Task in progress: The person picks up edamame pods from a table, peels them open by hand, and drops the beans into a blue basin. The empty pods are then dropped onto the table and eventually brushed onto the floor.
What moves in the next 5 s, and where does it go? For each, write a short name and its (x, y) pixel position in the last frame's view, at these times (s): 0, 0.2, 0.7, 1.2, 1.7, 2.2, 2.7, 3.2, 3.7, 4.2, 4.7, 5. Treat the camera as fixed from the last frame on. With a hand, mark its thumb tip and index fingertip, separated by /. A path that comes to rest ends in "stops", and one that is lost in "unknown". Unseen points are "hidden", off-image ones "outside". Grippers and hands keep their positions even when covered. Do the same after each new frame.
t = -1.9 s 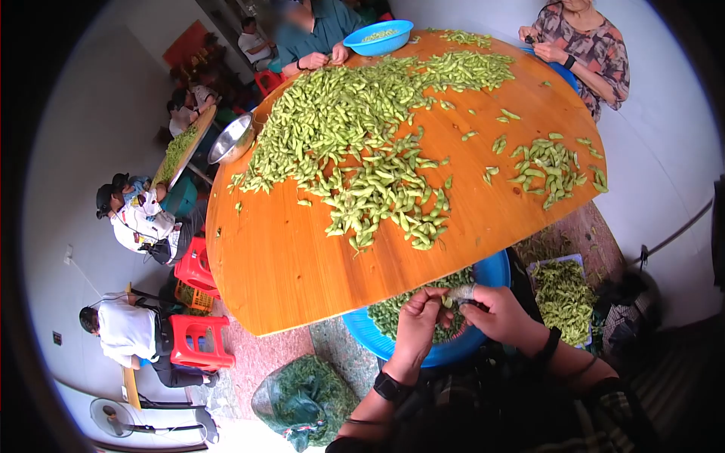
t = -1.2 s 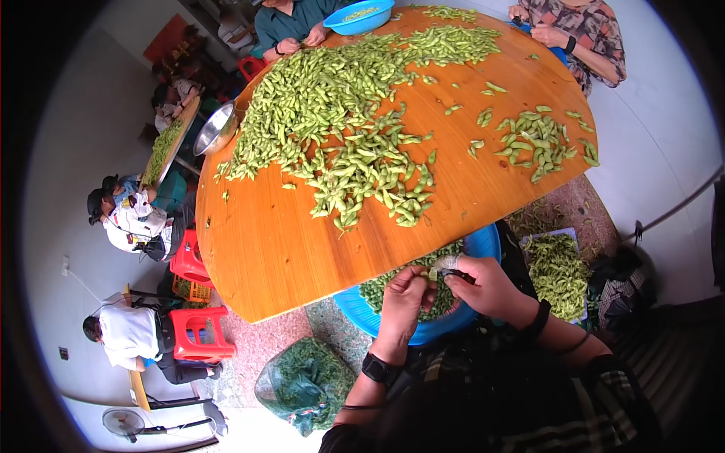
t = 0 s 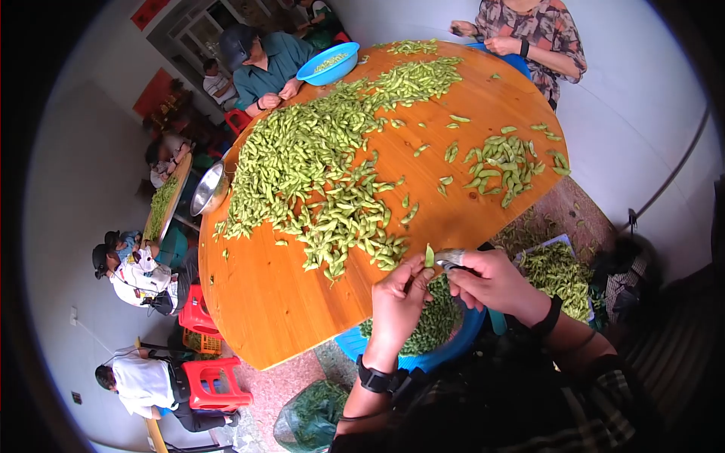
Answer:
small knife with teal handle: (455, 268) (447, 286) (445, 298) (444, 298) (441, 305) (440, 311) (455, 298) (523, 285) (500, 286) (457, 266) (417, 254) (404, 241)
green edamame pod: (429, 257) (422, 274) (423, 295) (423, 299) (419, 300) (416, 306) (438, 288) hidden hidden hidden hidden hidden
green edamame pod: hidden hidden hidden hidden hidden hidden hidden hidden hidden (376, 235) (392, 251) (382, 242)
left hand: (429, 273)/(428, 258) (423, 290)/(418, 273) (426, 306)/(421, 300) (414, 304)/(419, 291) (421, 309)/(419, 298) (409, 310)/(415, 300) (415, 321)/(423, 313) (385, 248)/(385, 239) (380, 244)/(377, 228) (383, 244)/(374, 231) (397, 260)/(391, 248) (387, 249)/(383, 238)
right hand: (455, 275)/(448, 277) (442, 292)/(445, 302) (438, 305)/(436, 310) (436, 304)/(434, 307) (435, 311)/(429, 302) (431, 314)/(424, 309) (455, 296)/(447, 284) (521, 286)/(527, 288) (500, 287)/(502, 286) (454, 271)/(445, 262) (407, 260)/(398, 259) (392, 248)/(384, 246)

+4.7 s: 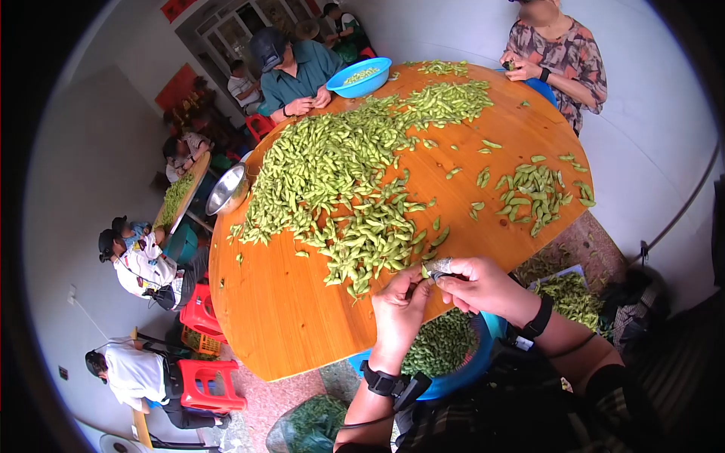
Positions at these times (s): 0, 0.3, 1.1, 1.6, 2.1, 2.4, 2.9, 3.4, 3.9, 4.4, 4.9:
small knife with teal handle: (451, 277) (439, 264) (427, 264) (427, 269) (441, 253) (446, 254) (435, 257) (433, 262) (430, 261) (435, 264) (425, 264)
green edamame pod: (425, 273) (415, 263) (408, 258) (407, 264) (418, 250) (416, 259) (419, 256) (417, 258) (418, 261) (415, 266) (408, 275)
left hand: (429, 283)/(424, 270) (420, 270)/(415, 259) (390, 258)/(397, 259) (403, 261)/(405, 261) (402, 260)/(406, 257) (407, 264)/(415, 263) (415, 268)/(415, 259) (417, 273)/(412, 271) (408, 273)/(412, 284) (372, 259)/(386, 271) (404, 267)/(408, 271)
right hand: (441, 283)/(431, 281) (427, 270)/(417, 267) (422, 267)/(412, 265) (414, 270)/(407, 258) (433, 256)/(424, 245) (429, 260)/(429, 246) (421, 267)/(427, 267) (417, 269)/(429, 266) (416, 267)/(422, 277) (418, 273)/(424, 273) (410, 269)/(417, 276)

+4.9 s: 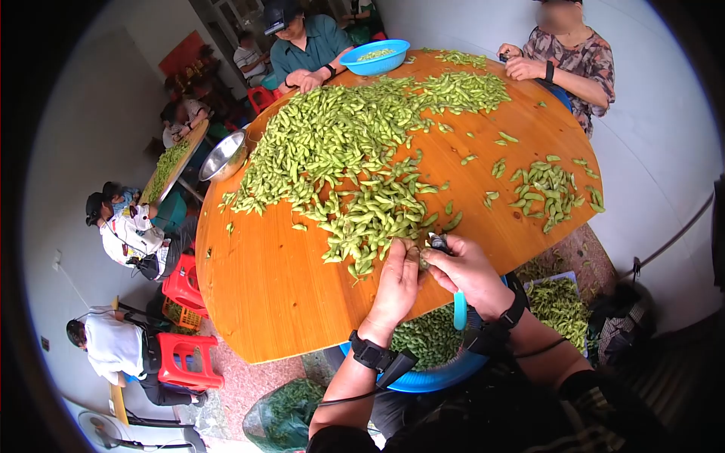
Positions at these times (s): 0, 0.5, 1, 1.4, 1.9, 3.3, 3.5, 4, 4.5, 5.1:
small knife with teal handle: (441, 247) (450, 249) (484, 236) (536, 205) (521, 215) (461, 261) (464, 262) (469, 259) (455, 266) (456, 263)
green edamame pod: (420, 258) (430, 253) (453, 247) (515, 210) hidden hidden hidden hidden hidden hidden
green edamame pod: hidden hidden hidden hidden hidden (440, 257) (434, 250) (450, 267) (442, 270) (440, 272)
left hand: (416, 249)/(419, 253) (423, 263)/(425, 256) (414, 267)/(426, 262) (441, 322)/(441, 317) (436, 223)/(430, 220) (430, 257)/(437, 253) (425, 256)/(431, 249) (446, 265)/(445, 262) (436, 262)/(445, 261) (430, 259)/(435, 267)
right hand: (425, 251)/(430, 260) (434, 253)/(446, 260) (469, 240)/(474, 245) (529, 207)/(526, 207) (520, 218)/(511, 209) (455, 265)/(446, 255) (458, 268)/(450, 256) (461, 264)/(465, 254) (449, 270)/(461, 263) (445, 269)/(458, 265)

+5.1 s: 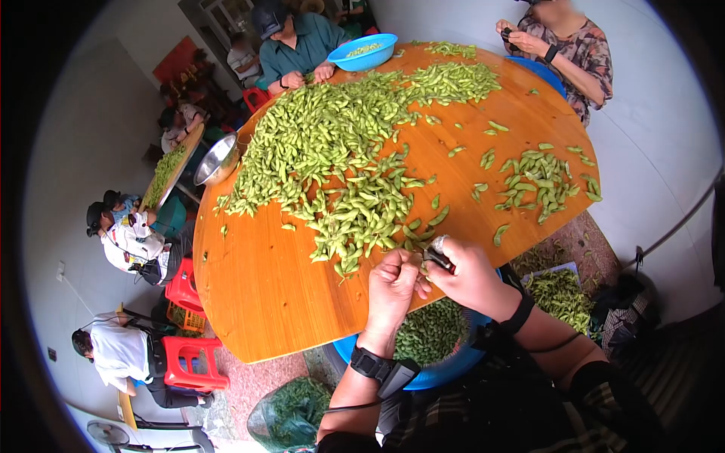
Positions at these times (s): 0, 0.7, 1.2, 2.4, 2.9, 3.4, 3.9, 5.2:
small knife with teal handle: (439, 259) (443, 249) (443, 249) (442, 256) (447, 250) (504, 204) (504, 210) (452, 263)
green edamame pod: (424, 268) (424, 262) (420, 253) (426, 259) (429, 251) (483, 192) hidden hidden
left hand: (414, 255)/(419, 264) (411, 258)/(420, 251) (414, 253)/(415, 243) (421, 263)/(423, 261) (430, 270)/(425, 242) (421, 329)/(429, 318) (415, 238)/(419, 226) (431, 268)/(426, 255)
right hand: (429, 265)/(442, 261) (430, 259)/(441, 262) (427, 261)/(435, 258) (431, 265)/(443, 264) (430, 256)/(443, 257) (495, 208)/(492, 214) (502, 214)/(498, 215) (448, 272)/(435, 262)

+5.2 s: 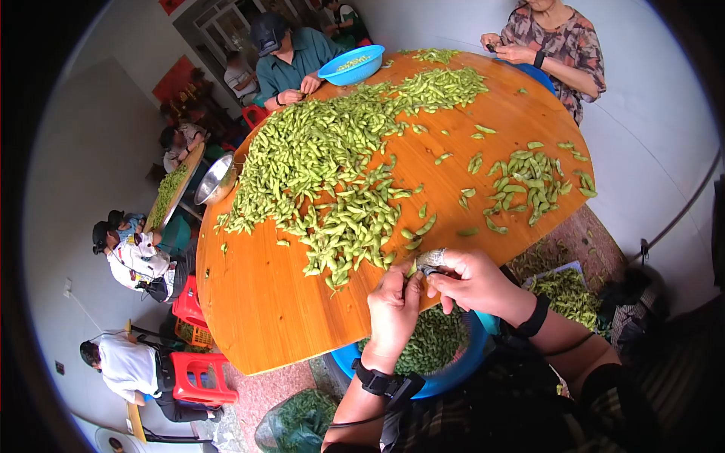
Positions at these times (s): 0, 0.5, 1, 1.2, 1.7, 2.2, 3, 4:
small knife with teal handle: (436, 272) (435, 275) (430, 269) (432, 267) (440, 259) (426, 266) (429, 268) (430, 287)
green edamame pod: (412, 270) (413, 270) (410, 268) (406, 267) (416, 254) (402, 268) (413, 267) (415, 298)
left hand: (417, 277)/(412, 265) (417, 277)/(416, 275) (409, 273)/(413, 269) (393, 264)/(403, 262) (373, 259)/(383, 259) (388, 266)/(393, 265) (411, 274)/(413, 269) (410, 299)/(420, 290)
right hand: (432, 281)/(419, 272) (428, 281)/(418, 276) (428, 276)/(419, 275) (424, 275)/(416, 272) (434, 266)/(426, 255) (413, 274)/(425, 271) (419, 272)/(433, 267) (421, 297)/(433, 298)

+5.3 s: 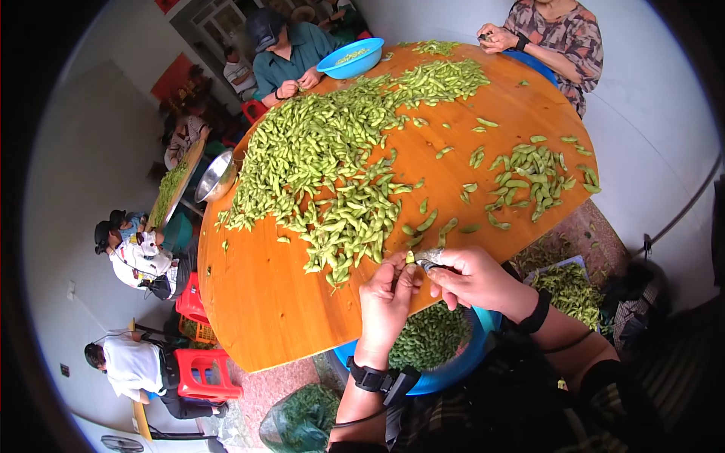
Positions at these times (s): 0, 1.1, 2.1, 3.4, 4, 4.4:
small knife with teal handle: (436, 267) (427, 265) (498, 206) (445, 259) (446, 255) (496, 207)
green edamame pod: hidden hidden hidden (426, 256) (423, 248) (471, 190)
left hand: (414, 270)/(408, 257) (410, 275)/(403, 264) (399, 278)/(404, 264) (428, 264)/(428, 255) (403, 260)/(411, 248) (403, 305)/(402, 299)
right hand: (433, 274)/(420, 270) (424, 274)/(414, 270) (492, 211)/(489, 212) (438, 265)/(430, 264) (442, 260)/(430, 248) (492, 212)/(492, 215)

